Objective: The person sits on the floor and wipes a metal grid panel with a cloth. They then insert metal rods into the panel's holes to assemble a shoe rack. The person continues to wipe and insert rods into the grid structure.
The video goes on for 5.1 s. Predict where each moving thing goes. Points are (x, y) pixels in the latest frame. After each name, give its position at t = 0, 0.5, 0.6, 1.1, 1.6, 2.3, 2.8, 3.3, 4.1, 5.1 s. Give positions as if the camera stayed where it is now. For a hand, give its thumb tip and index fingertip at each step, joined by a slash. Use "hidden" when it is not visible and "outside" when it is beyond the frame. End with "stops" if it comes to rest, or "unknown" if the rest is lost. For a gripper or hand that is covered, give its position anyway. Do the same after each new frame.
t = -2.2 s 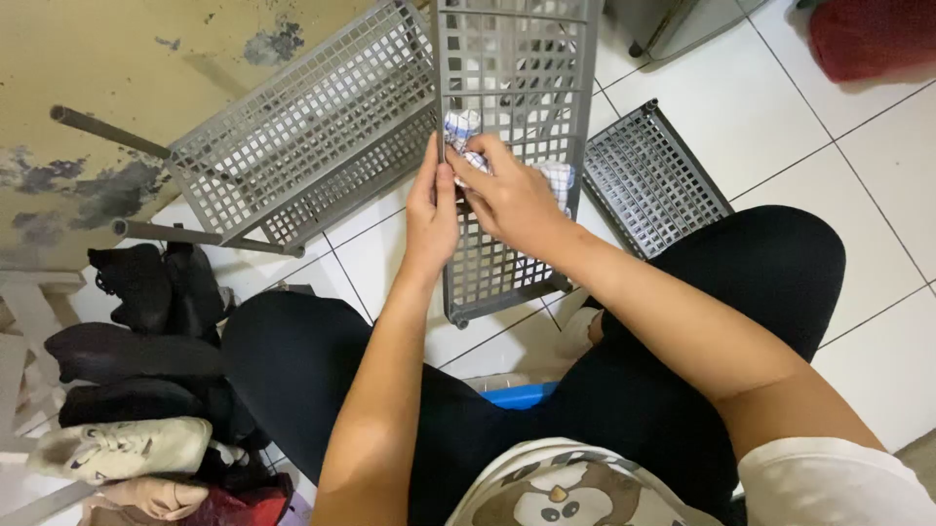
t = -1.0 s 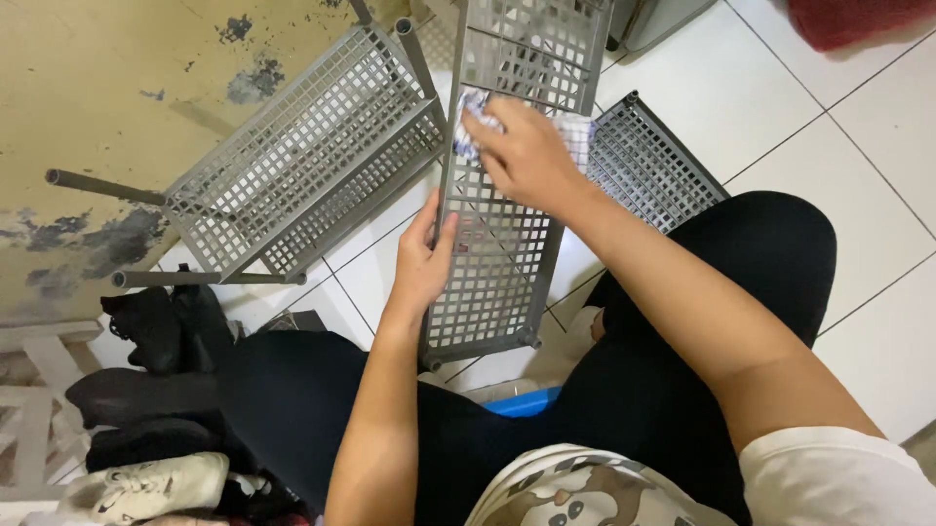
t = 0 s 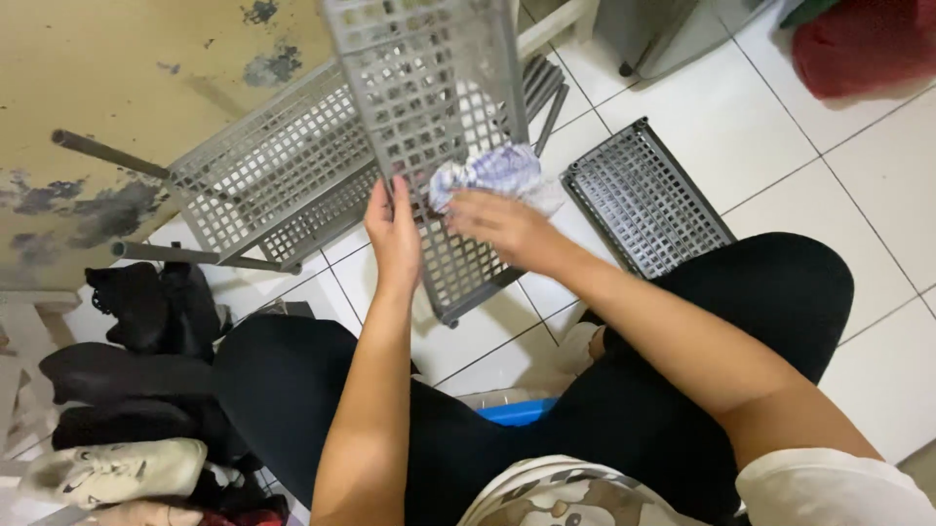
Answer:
long grey grid shelf panel: (446, 124) (436, 129) (414, 126) (313, 110) (268, 106) (244, 126) (264, 130) (289, 119) (307, 90) (344, 97)
blue and white checked cloth: (490, 175) (486, 111) (456, 150) (486, 135) (498, 146) (467, 227) (486, 231) (500, 216) (516, 161) (529, 214)
left hand: (401, 179)/(400, 165) (417, 175)/(400, 154) (396, 177)/(385, 156) (342, 198)/(370, 185) (325, 169)/(342, 161) (299, 178)/(318, 169) (301, 192)/(319, 187) (311, 163)/(340, 164) (326, 159)/(349, 163) (327, 166)/(354, 168)
right hand: (485, 229)/(446, 216) (484, 163)/(475, 112) (461, 215)/(439, 185) (475, 173)/(480, 140) (514, 170)/(507, 141) (487, 256)/(461, 236) (498, 241)/(470, 220) (522, 233)/(485, 219) (523, 146)/(508, 110) (524, 206)/(513, 173)

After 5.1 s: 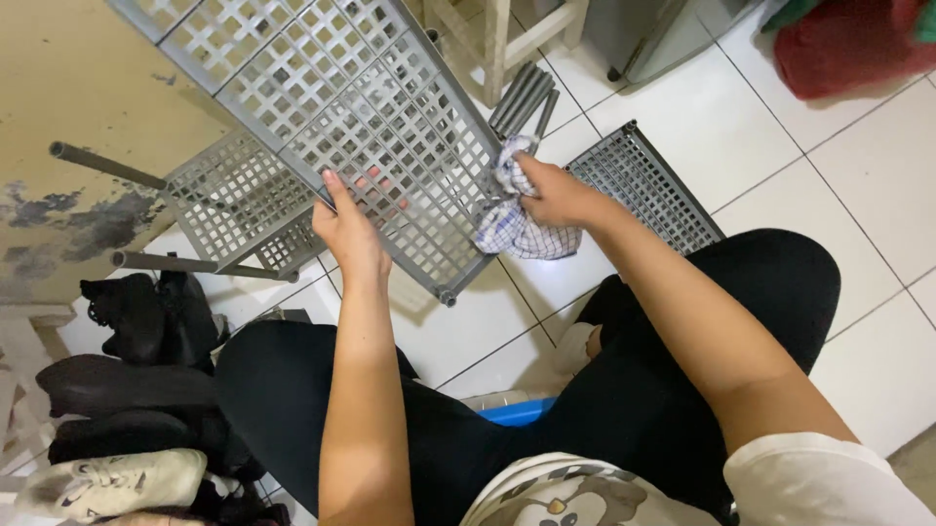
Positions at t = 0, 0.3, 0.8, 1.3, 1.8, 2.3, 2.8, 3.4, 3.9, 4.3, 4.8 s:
long grey grid shelf panel: (339, 105) (361, 108) (402, 104) (416, 105) (447, 108) (490, 115) (466, 140) (505, 156) (490, 183) (481, 172) (505, 192)
blue and white checked cloth: (522, 216) (530, 207) (522, 205) (530, 208) (524, 211) (562, 199) (543, 214) (576, 183) (568, 157) (537, 94) (535, 158)
left hand: (325, 172)/(351, 174) (387, 165)/(324, 184) (442, 182)/(368, 162) (444, 182)/(369, 160) (425, 194)/(385, 173) (476, 217)/(435, 185) (417, 180)/(414, 191) (461, 221)/(443, 205) (446, 177)/(431, 169) (465, 193)/(462, 158) (474, 216)/(479, 189)
right hand: (517, 208)/(505, 176) (526, 179)/(518, 155) (517, 146)/(526, 144) (525, 136)/(546, 165) (531, 160)/(527, 137) (575, 94)/(572, 129) (548, 120)/(560, 138) (632, 70)/(614, 111) (551, 104)/(570, 91) (521, 94)/(530, 73) (482, 180)/(461, 152)

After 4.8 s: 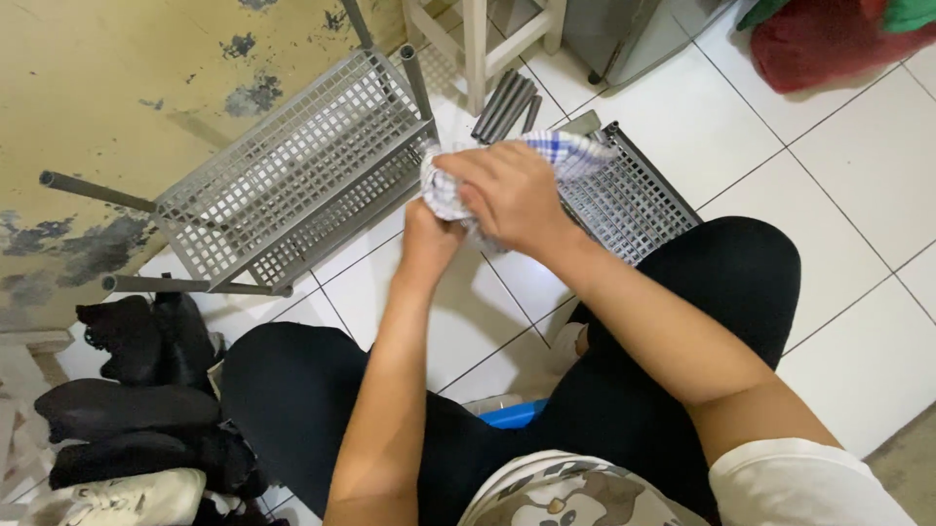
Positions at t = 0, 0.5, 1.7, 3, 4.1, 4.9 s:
long grey grid shelf panel: (490, 197) (469, 207) (479, 162) (468, 153) (438, 145) (477, 231)
blue and white checked cloth: (512, 164) (513, 199) (461, 184) (457, 203) (468, 177) (538, 187)
left hand: (460, 222)/(464, 196) (454, 218)/(464, 207) (433, 177)/(411, 144) (407, 198)/(391, 155) (413, 201)/(383, 156) (436, 176)/(355, 147)
right hand: (461, 188)/(440, 161) (472, 192)/(480, 193) (450, 238)/(444, 196) (434, 228)/(414, 214) (465, 177)/(460, 175) (516, 149)/(504, 175)

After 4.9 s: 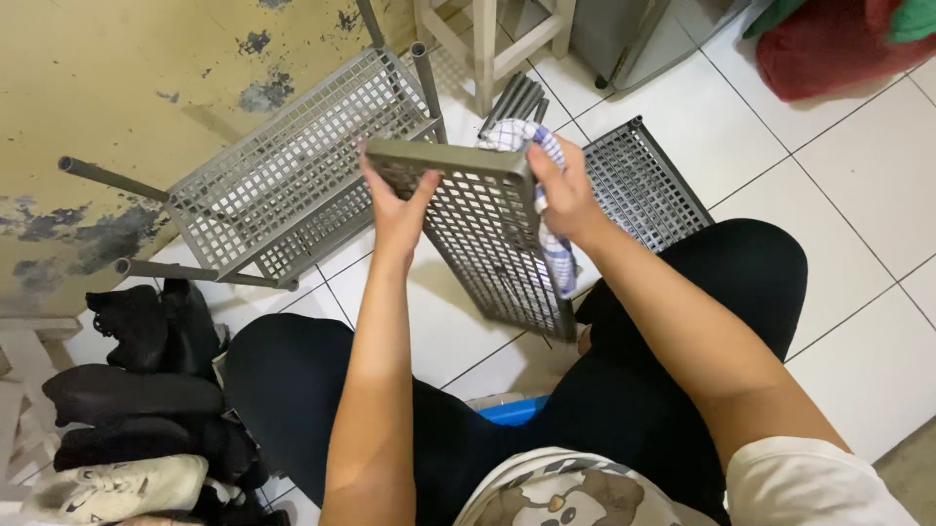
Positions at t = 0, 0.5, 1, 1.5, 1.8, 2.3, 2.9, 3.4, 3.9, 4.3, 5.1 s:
long grey grid shelf panel: (483, 226) (484, 180) (483, 166) (456, 156) (435, 167) (420, 166) (477, 189) (395, 157) (276, 94) (243, 113) (228, 198)
blue and white checked cloth: (544, 183) (543, 87) (536, 81) (479, 149) (445, 145) (445, 143) (491, 115) (527, 195) (450, 128) (466, 130) (460, 194)
left hand: (444, 172)/(366, 143) (474, 184)/(460, 181) (481, 175)/(461, 198) (490, 184)/(458, 156) (414, 157)/(435, 133) (396, 176)/(432, 147) (444, 174)/(437, 156) (279, 164)/(304, 139) (398, 173)/(410, 169) (364, 153)/(378, 164) (285, 234)/(299, 273)
right hand: (523, 145)/(511, 170) (548, 102)/(544, 68) (511, 139)/(510, 90) (479, 189)/(480, 157) (467, 188)/(447, 142) (426, 215)/(422, 172) (455, 117)/(465, 69) (510, 138)/(512, 148) (405, 192)/(383, 159) (437, 174)/(433, 142) (457, 160)/(480, 142)

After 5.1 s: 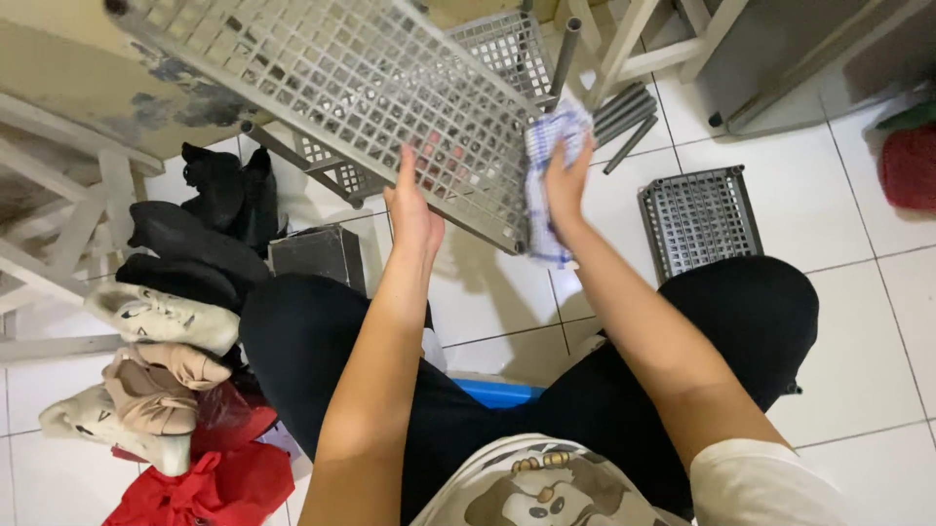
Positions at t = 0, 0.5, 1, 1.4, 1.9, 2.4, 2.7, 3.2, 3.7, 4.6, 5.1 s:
long grey grid shelf panel: (366, 95) (370, 99) (359, 55) (369, 76) (337, 74) (294, 33) (265, 23) (285, 57) (313, 17) (372, 1) outside
blue and white checked cloth: (553, 172) (544, 182) (526, 165) (558, 177) (527, 256) stops
left hand: (406, 143)/(389, 186) (418, 158)/(412, 157) (439, 135)/(440, 142) (414, 146)/(411, 148) (428, 148)/(412, 149) (390, 131)/(377, 114) (372, 106)/(371, 101) (190, 37)/(215, 75) (202, 64)/(240, 70) (274, 143)/(257, 124) (281, 132)/(279, 130)
right hand: (560, 141)/(587, 133) (563, 161)/(588, 156) (493, 204)/(504, 163) (548, 137)/(562, 144) (433, 165)/(426, 131) (276, 108)/(244, 42) (173, 59)/(214, 23) (268, 126)/(264, 78) (345, 100)/(245, 79) (419, 52)/(330, 64) (334, 108)/(319, 64)

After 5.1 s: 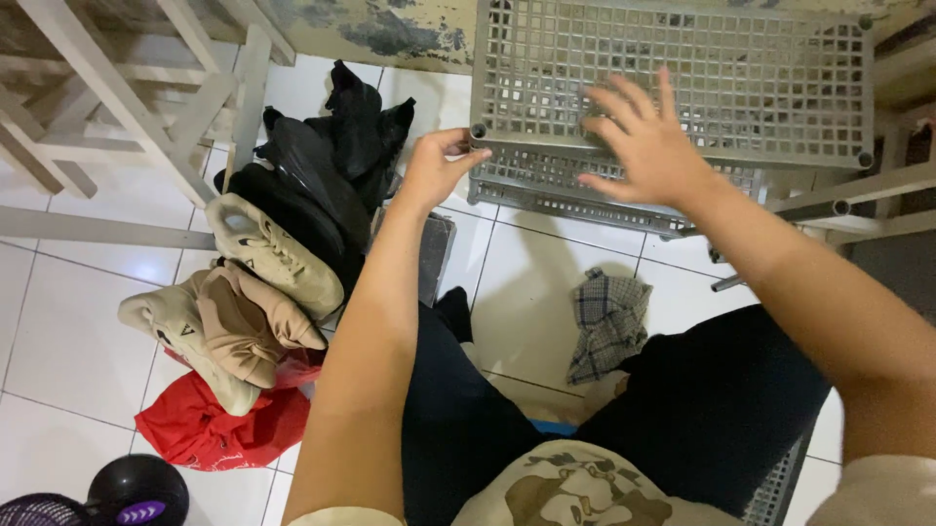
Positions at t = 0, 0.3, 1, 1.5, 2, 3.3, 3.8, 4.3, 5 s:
long grey grid shelf panel: (673, 82) (683, 86) (687, 91) (699, 97) (714, 160) (727, 159) (774, 150) (775, 156) (753, 151)
partly assembled grey shoe rack with rods: (607, 183) (607, 183) (607, 183) (638, 190) (622, 223) (607, 227) (624, 234) (623, 240) (607, 239)
left hand: (491, 154)/(488, 147) (494, 158)/(496, 149) (497, 172)/(500, 157) (508, 186)/(494, 182) (519, 193)/(490, 114) (541, 151)/(546, 136) (563, 109)/(568, 153) (572, 115)/(583, 162) (545, 113)/(556, 137)
right hand: (580, 182)/(584, 123) (494, 156)/(467, 130) (431, 35)/(409, 16) (502, 62)/(483, 38) (510, 129)/(532, 147) (536, 101)/(564, 129) outside/(580, 83) (575, 48)/(604, 109) (553, 24)/(589, 86)

